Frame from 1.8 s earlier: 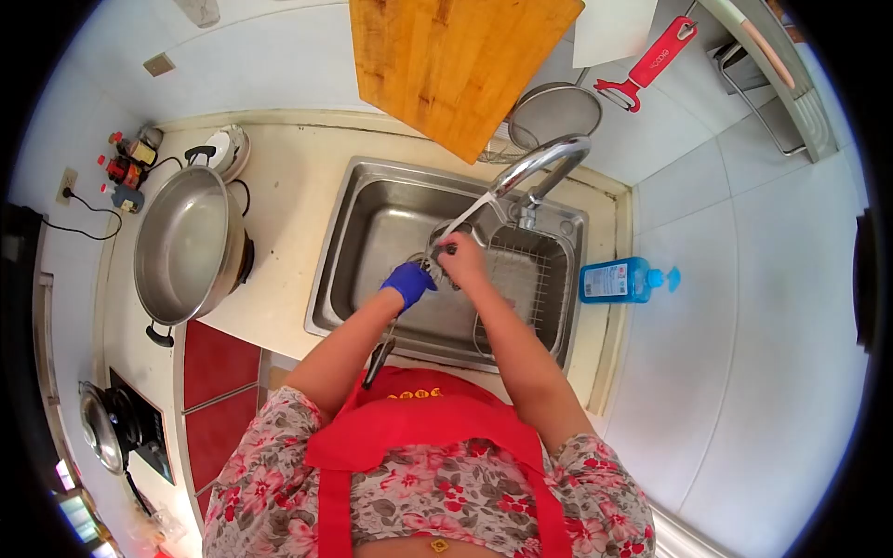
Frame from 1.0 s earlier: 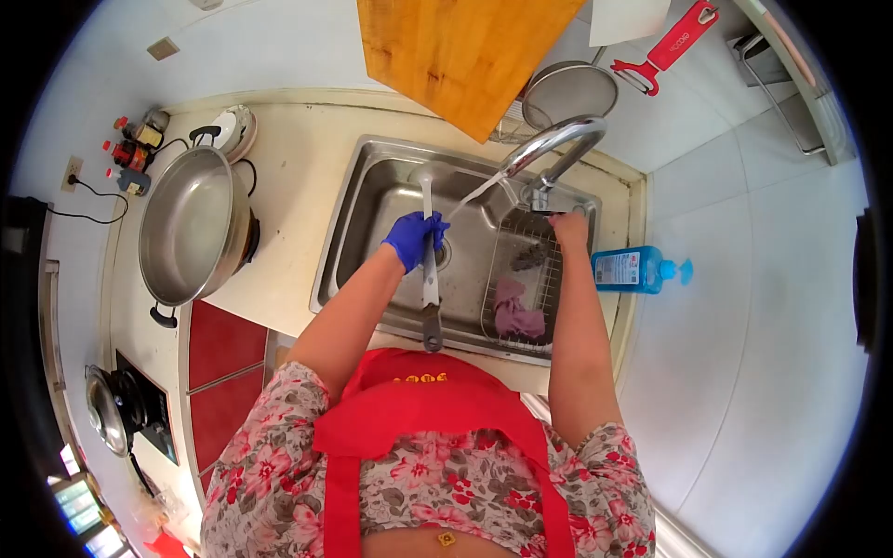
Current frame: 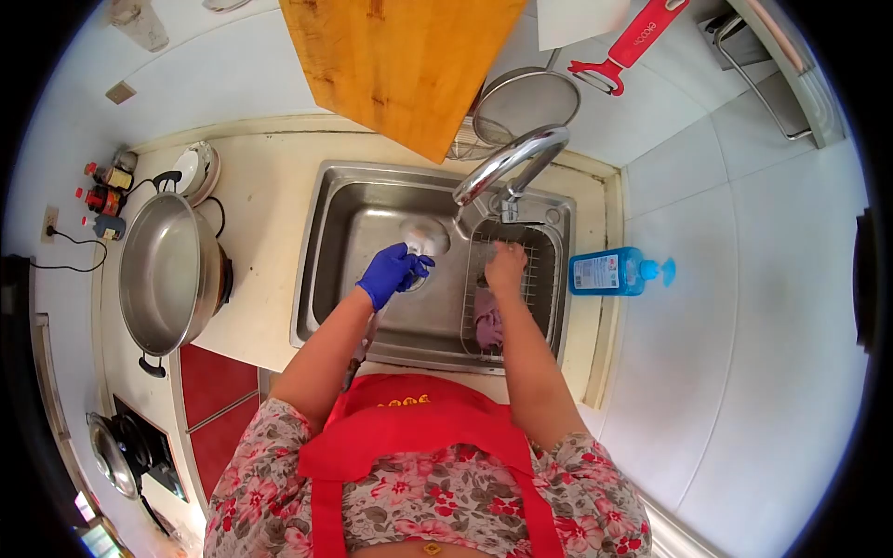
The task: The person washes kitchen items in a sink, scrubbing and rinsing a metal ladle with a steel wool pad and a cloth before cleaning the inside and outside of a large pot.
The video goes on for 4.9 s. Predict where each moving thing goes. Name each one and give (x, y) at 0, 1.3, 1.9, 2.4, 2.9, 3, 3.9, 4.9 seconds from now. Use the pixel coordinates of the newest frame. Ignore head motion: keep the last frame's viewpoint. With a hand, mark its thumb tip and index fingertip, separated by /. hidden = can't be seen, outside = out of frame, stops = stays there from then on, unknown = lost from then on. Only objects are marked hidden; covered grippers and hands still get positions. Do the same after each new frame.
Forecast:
metal ladle with black handle: (400, 272) (399, 293) (396, 270) (410, 284) (407, 275) (412, 283) (403, 268) (399, 275)
steel wool pad: (495, 252) (440, 264) (417, 272) (470, 243) (396, 263) (419, 230) (379, 286) (379, 283)
left hand: (414, 255)/(421, 262) (428, 281)/(428, 292) (410, 251)/(416, 261) (415, 298)/(415, 312) (409, 290)/(408, 296) (411, 297)/(412, 305) (406, 310)/(403, 310) (405, 308)/(400, 311)
right hand: (494, 254)/(499, 244) (441, 231)/(431, 229) (435, 252)/(444, 231) (476, 211)/(473, 212) (403, 252)/(413, 248) (421, 229)/(422, 229) (401, 272)/(398, 271) (399, 270)/(394, 263)

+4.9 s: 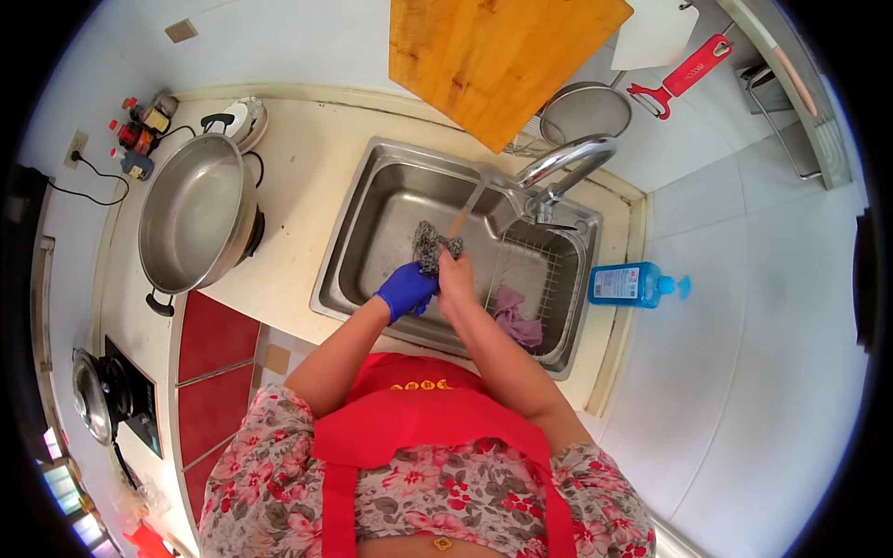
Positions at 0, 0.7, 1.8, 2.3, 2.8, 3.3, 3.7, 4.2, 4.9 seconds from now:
metal ladle with black handle: (444, 248) (434, 256) (422, 262) (423, 277) (430, 272) (431, 278) (434, 276) (435, 279) (424, 273)
steel wool pad: (434, 246) (446, 224) (470, 225) (473, 260) (472, 265) (453, 238) (457, 240) (457, 245) (490, 228)
left hand: (444, 280)/(438, 284) (427, 292)/(421, 292) (419, 273)/(407, 282) (426, 286)/(411, 288) (439, 281)/(446, 300) (445, 282)/(444, 301) (447, 280)/(447, 297) (449, 286)/(448, 303) (431, 278)/(426, 286)
right hand: (440, 246)/(435, 240) (448, 226)/(442, 226) (476, 221)/(487, 201) (470, 228)/(468, 210) (483, 228)/(492, 233) (459, 238)/(452, 225) (472, 235)/(473, 231) (463, 237)/(461, 233) (498, 217)/(498, 208)

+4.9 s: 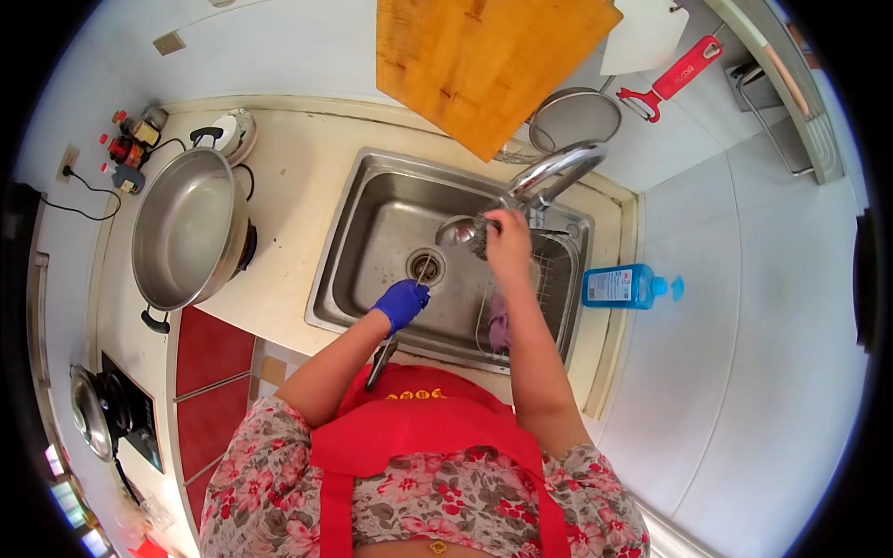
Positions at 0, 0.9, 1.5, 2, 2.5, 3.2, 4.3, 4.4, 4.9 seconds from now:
metal ladle with black handle: (417, 283) (424, 280) (433, 269) (442, 228) (443, 223) (437, 223) (454, 246) (454, 242) (432, 230)
steel wool pad: (481, 237) (486, 270) (518, 277) (525, 276) stops
left hand: (425, 288)/(420, 296) (411, 296)/(406, 296) (442, 262)/(449, 280) (456, 222)/(454, 220) (456, 212)/(459, 207) (457, 207)/(463, 201) (463, 257)/(458, 252) (463, 252)/(458, 249) (450, 223)/(462, 217)
right hand: (489, 226)/(489, 216) (476, 229)/(468, 235) (513, 262)/(519, 260) (553, 219)/(538, 225) (548, 227)/(536, 227) (484, 220)/(483, 216) (471, 252)/(480, 252) (470, 238)/(478, 240) (461, 200)/(457, 200)

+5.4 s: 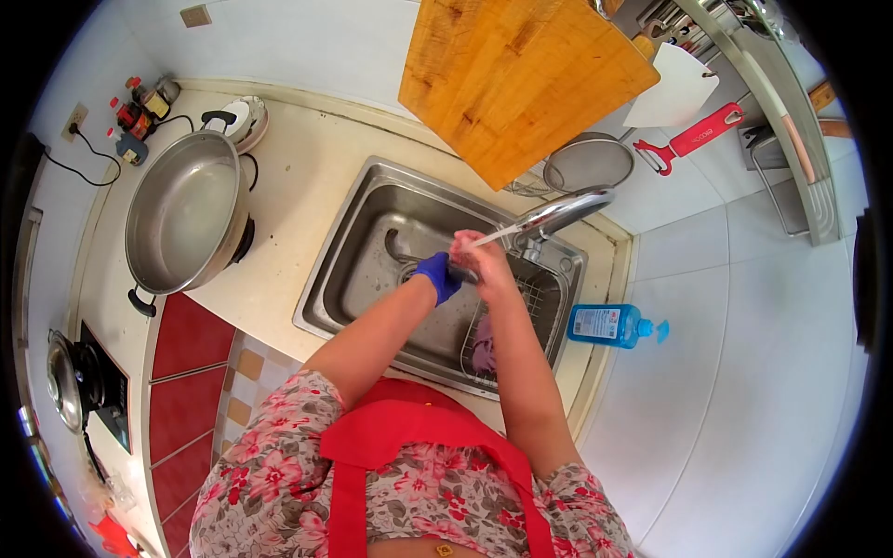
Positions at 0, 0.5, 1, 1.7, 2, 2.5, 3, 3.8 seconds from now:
metal ladle with black handle: (430, 262) (432, 283) (421, 289) (393, 300) (384, 301) (410, 298) (440, 264) (450, 252)
left hand: (451, 251)/(464, 247) (443, 293)/(431, 283) (425, 308)/(417, 302) (392, 309)/(382, 312) (390, 300)/(383, 325) (409, 292)/(393, 309) (446, 269)/(445, 285) (445, 253)/(457, 222)
right hand: (474, 230)/(463, 233) (427, 271)/(421, 270) (448, 247)/(440, 252) (435, 245)/(437, 253) (453, 240)/(443, 250) (454, 253)/(454, 258) (484, 227)/(488, 227) (480, 244)/(474, 226)

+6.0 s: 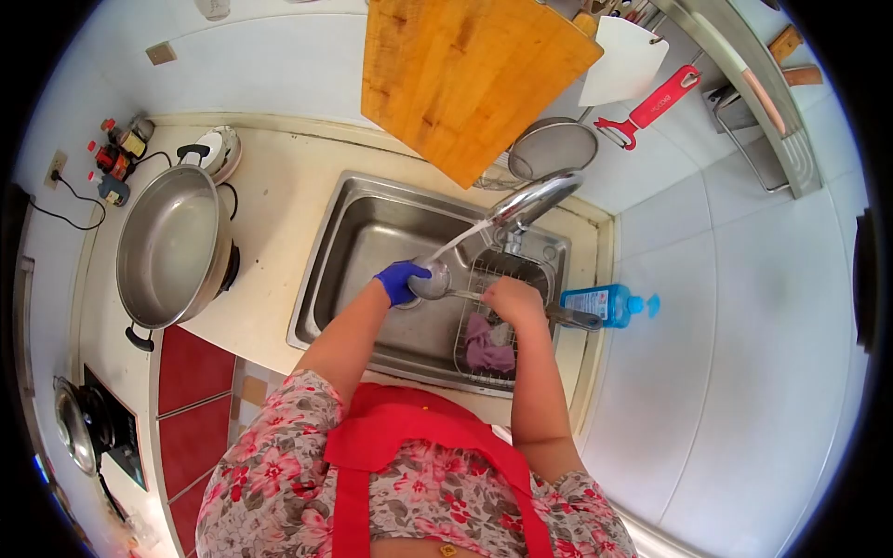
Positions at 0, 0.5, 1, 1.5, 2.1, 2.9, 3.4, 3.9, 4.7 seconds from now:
metal ladle with black handle: (481, 296) (471, 284) (480, 285) (482, 298) (413, 248) (439, 256) (428, 252) (406, 248) (455, 287)
left hand: (427, 261)/(435, 261) (408, 242)/(437, 245) (423, 277)/(415, 265) (437, 267)/(437, 265) (411, 245)/(415, 239) (438, 250)/(440, 244) (442, 248)/(438, 239) (392, 196)/(399, 208) (427, 260)/(433, 261)
right hand: (488, 295)/(495, 298) (470, 287)/(471, 293) (479, 290)/(487, 295) (492, 295)/(493, 296) (420, 259)/(419, 264) (472, 255)/(467, 237) (462, 248)/(462, 233) (431, 285)/(436, 268) (477, 313)/(481, 311)

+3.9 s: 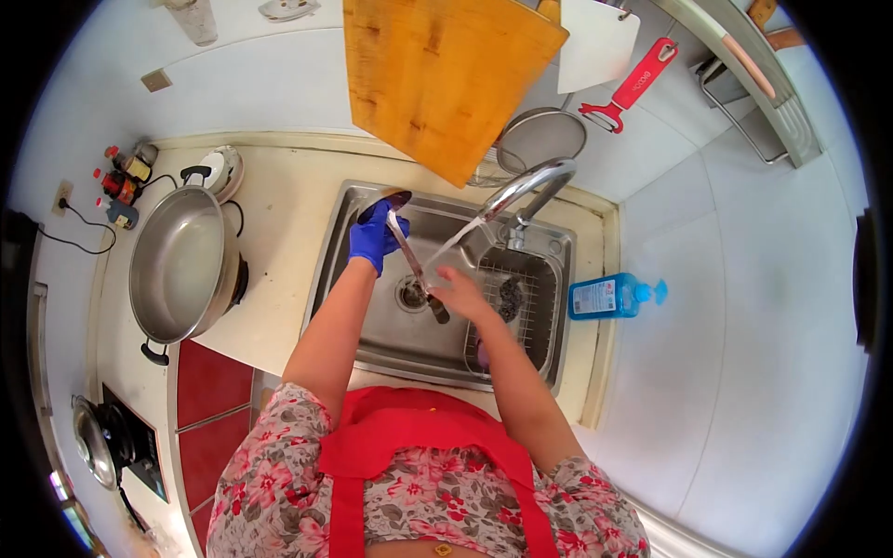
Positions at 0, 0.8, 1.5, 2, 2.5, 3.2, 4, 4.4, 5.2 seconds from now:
metal ladle with black handle: (406, 251) (460, 287) (420, 251) (408, 248) (401, 260) (395, 258) (385, 258) (381, 255) (412, 289)
pink cloth: (483, 352) (483, 352) (483, 352) (483, 352) (483, 352) (487, 348) (472, 317) (475, 313) (414, 293)
left hand: (388, 201)/(397, 212) (431, 262)/(437, 262) (424, 242)/(430, 234) (412, 248)/(411, 234) (399, 256)/(400, 244) (387, 261)/(386, 239) (391, 253)/(393, 238) (389, 246)/(392, 238) (422, 279)/(428, 276)
right hand: (435, 286)/(439, 269) (482, 311)/(486, 308) (436, 269)/(435, 265) (523, 249)/(530, 254) (488, 283)/(486, 281) (488, 343)/(499, 340) (504, 284)/(487, 291) (503, 286)/(498, 287) (437, 265)/(433, 249)

